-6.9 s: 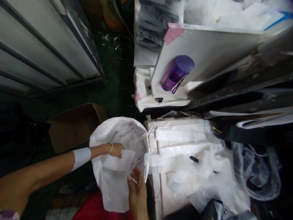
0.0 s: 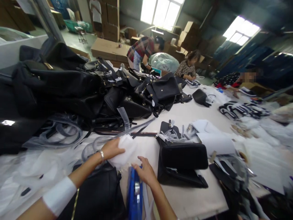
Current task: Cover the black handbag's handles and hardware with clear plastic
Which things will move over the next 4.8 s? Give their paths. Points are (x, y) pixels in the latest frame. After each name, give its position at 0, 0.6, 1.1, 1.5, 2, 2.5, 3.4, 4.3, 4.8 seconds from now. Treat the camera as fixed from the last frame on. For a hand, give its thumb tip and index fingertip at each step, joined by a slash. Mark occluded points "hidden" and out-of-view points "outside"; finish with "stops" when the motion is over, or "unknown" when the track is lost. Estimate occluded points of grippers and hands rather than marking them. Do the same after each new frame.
stack of white foam sheets: (124, 152) (125, 158) (129, 160) (132, 158) (135, 156) (134, 156) (135, 154) (136, 156) (136, 157)
blue tape dispenser: (136, 193) (134, 193) (135, 193) (136, 194) (134, 192) (134, 188) (135, 185) (136, 192) (136, 192)
left hand: (124, 151)/(122, 145) (126, 157)/(126, 152) (130, 157)/(129, 154) (132, 155)/(131, 152) (134, 158)/(131, 148) (130, 157)/(130, 148) (129, 159)/(131, 150) (131, 160)/(133, 160) (128, 166)/(130, 167)
right hand: (135, 165)/(138, 158) (132, 166)/(135, 161) (138, 170)/(141, 164) (139, 172)/(142, 166) (136, 168)/(138, 163) (137, 165)/(141, 159) (142, 146)/(142, 144) (137, 182)/(149, 167) (139, 186)/(152, 170)

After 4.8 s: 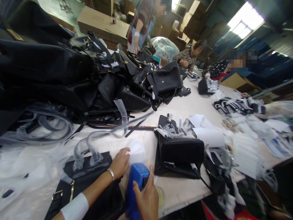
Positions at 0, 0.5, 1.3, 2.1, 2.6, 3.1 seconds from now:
blue tape dispenser: (136, 188) (136, 188) (134, 189) (136, 181) stops
left hand: (127, 162)/(129, 162) (129, 163)/(131, 164) (126, 164)/(130, 161) (124, 156)/(125, 149) (128, 147)/(128, 142) (130, 148)/(128, 143)
right hand: (139, 182)/(153, 167) (138, 181)/(149, 165) (136, 182)/(145, 167) (141, 139)/(139, 140) (140, 142)/(139, 142) (142, 137)/(141, 138)

